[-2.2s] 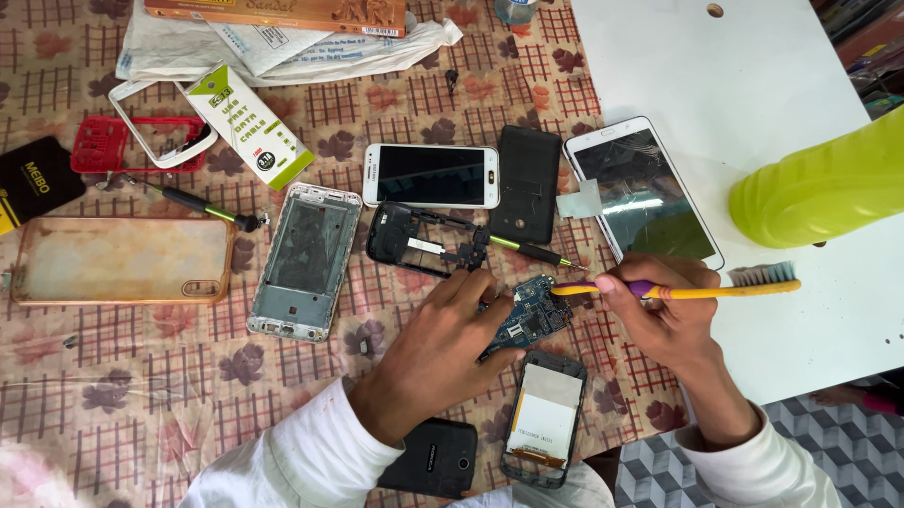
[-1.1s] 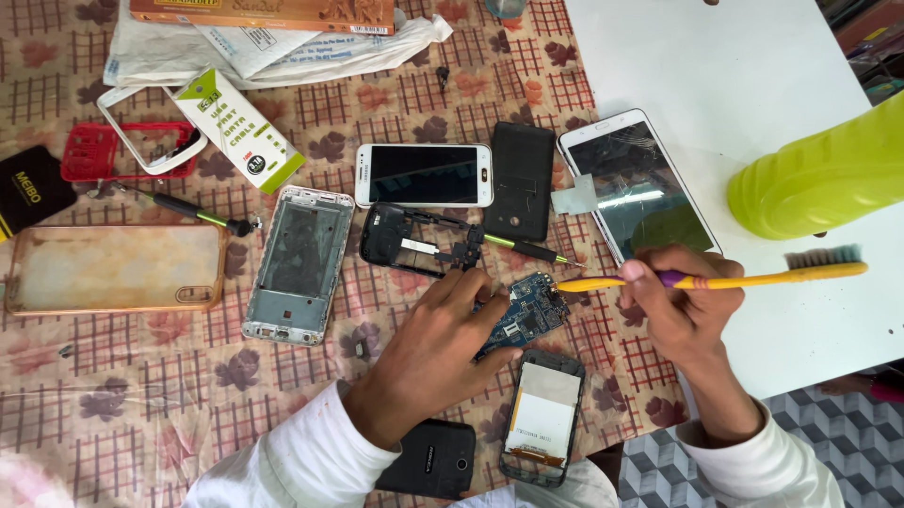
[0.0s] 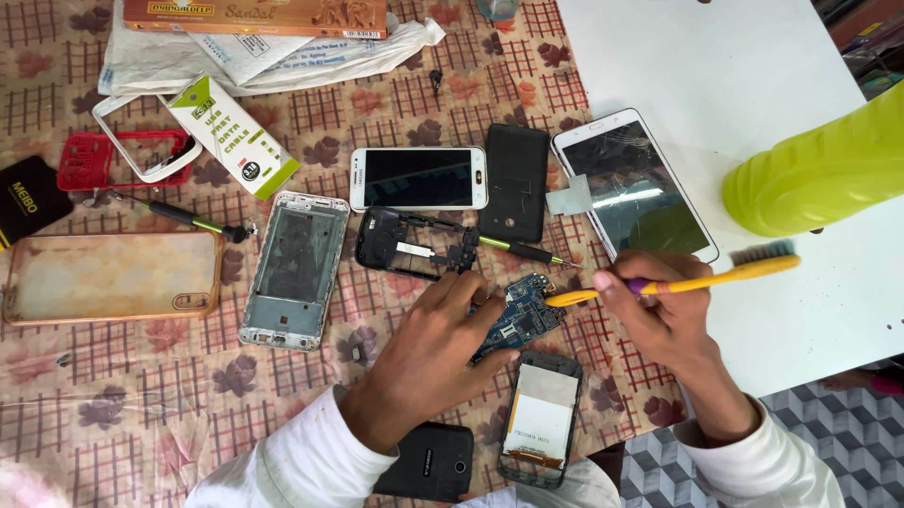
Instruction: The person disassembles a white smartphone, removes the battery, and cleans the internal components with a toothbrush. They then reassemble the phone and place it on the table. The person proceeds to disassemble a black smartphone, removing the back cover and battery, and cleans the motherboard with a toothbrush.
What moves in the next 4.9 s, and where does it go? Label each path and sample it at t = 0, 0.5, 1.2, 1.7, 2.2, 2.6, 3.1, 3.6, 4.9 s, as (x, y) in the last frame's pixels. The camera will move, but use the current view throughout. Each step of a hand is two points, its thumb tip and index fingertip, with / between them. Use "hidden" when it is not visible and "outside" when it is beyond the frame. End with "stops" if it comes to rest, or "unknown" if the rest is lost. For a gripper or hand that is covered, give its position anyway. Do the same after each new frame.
yellow toothbrush: (670, 286) (672, 292) (673, 305) (597, 312) (585, 317) (571, 324) (564, 319) (575, 313) (584, 314)
left hand: (511, 362)/(501, 303) (511, 361)/(499, 305) (510, 361)/(501, 304) (512, 361)/(499, 302) (507, 362)/(499, 306) (493, 357)/(498, 307) (507, 360)/(498, 306) (509, 361)/(499, 302) (481, 368)/(493, 257)
right hand: (599, 274)/(615, 290) (601, 273)/(615, 284) (600, 274)/(612, 282) (569, 299)/(563, 286) (583, 311)/(553, 295) (575, 318)/(553, 303) (569, 320)/(559, 301) (573, 304)/(558, 291) (596, 338)/(586, 301)

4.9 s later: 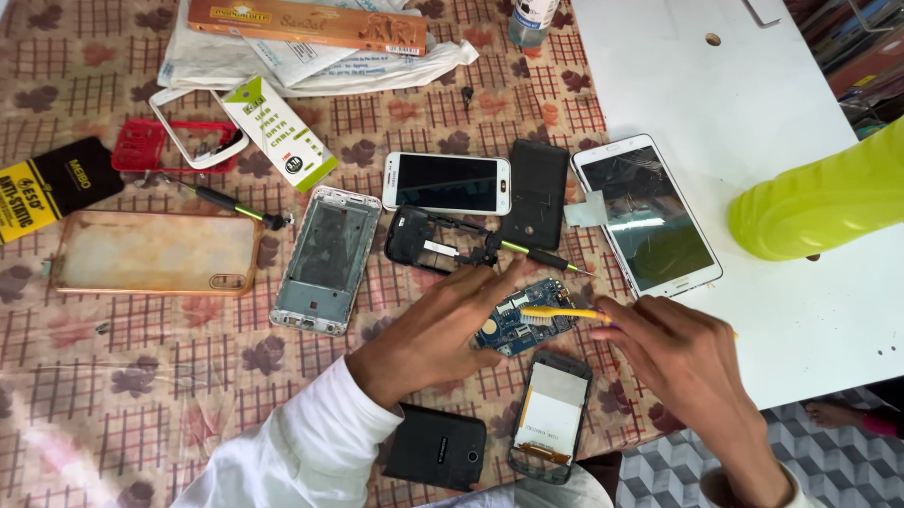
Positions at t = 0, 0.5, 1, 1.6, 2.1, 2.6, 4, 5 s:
yellow toothbrush: (599, 316) (588, 351) (603, 344) (589, 357) (563, 359) (559, 353) (569, 329) (587, 374)
left hand: (497, 359)/(517, 254) (500, 359)/(525, 247) (500, 356)/(525, 240) (500, 362)/(522, 244) (497, 362)/(525, 246) (498, 365)/(536, 256) (495, 365)/(534, 258) (495, 358)/(521, 296)
right hand: (609, 340)/(602, 304) (627, 377)/(588, 334) (636, 370)/(606, 335) (624, 382)/(587, 346) (594, 386)/(563, 350) (588, 383)/(558, 341) (584, 372)/(576, 317) (599, 411)/(594, 361)

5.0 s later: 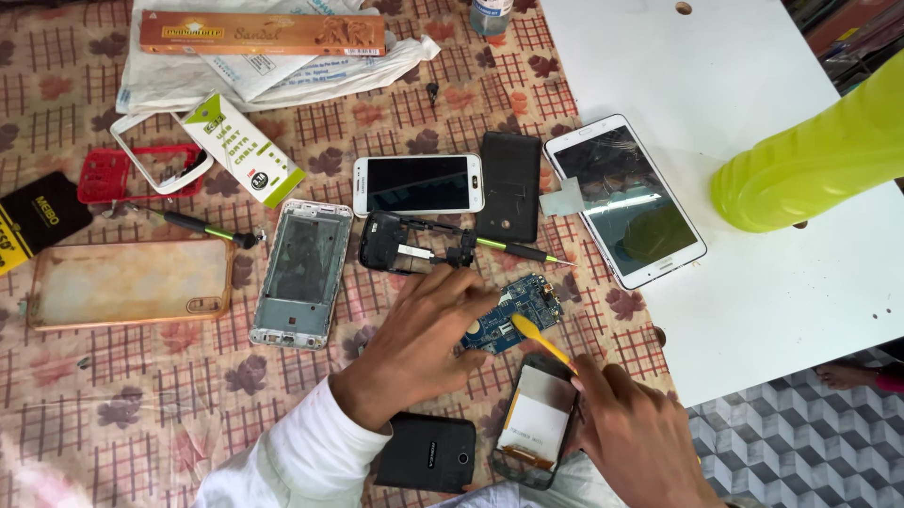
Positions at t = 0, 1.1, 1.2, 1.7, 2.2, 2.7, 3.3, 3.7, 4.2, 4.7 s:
yellow toothbrush: (573, 367) (546, 344) (550, 358) (546, 361) (540, 371) (540, 372) (661, 344) (587, 343) (565, 338) (569, 345)
left hand: (477, 362)/(497, 296) (477, 367)/(505, 256) (477, 364)/(502, 254) (475, 363)/(498, 256) (475, 367)/(500, 256) (478, 367)/(504, 258) (482, 369)/(495, 286) stops
right hand: (589, 403)/(579, 353) (571, 378)/(554, 333) (573, 399)/(555, 343) (582, 406)/(556, 352) (575, 412)/(547, 359) (573, 412)/(543, 358) (623, 318)/(614, 296) (597, 335)/(555, 295) (556, 324)/(551, 300) (554, 329)/(545, 296)

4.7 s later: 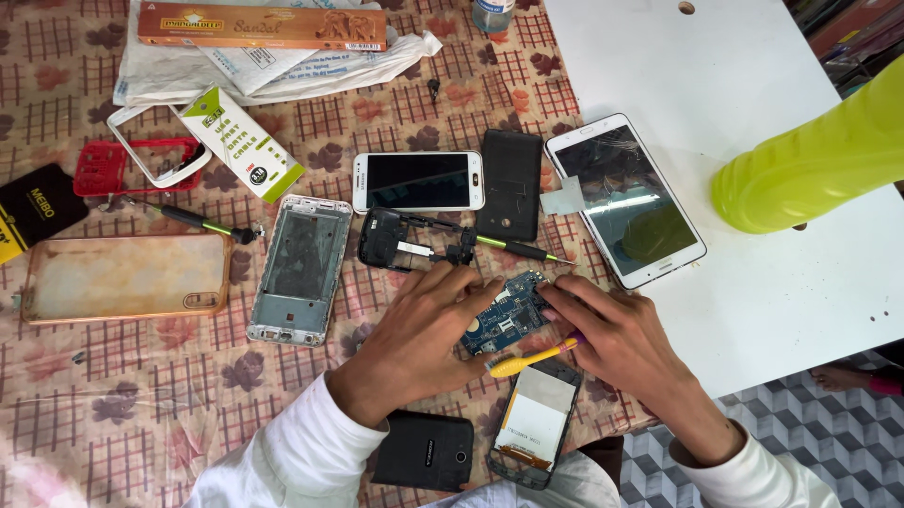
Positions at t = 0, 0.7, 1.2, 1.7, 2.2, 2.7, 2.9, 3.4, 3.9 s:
yellow toothbrush: (569, 343) (592, 339) (575, 340) (567, 335) (574, 337) (572, 338) (568, 335) (577, 336) (576, 335)
right hand: (554, 327)/(546, 293) (573, 309)/(565, 285) (554, 322)/(551, 291) (552, 319)/(547, 285) (552, 318)/(553, 282) (550, 325)/(547, 293) (555, 320)/(547, 291) (548, 324)/(549, 289) (549, 325)/(548, 292)

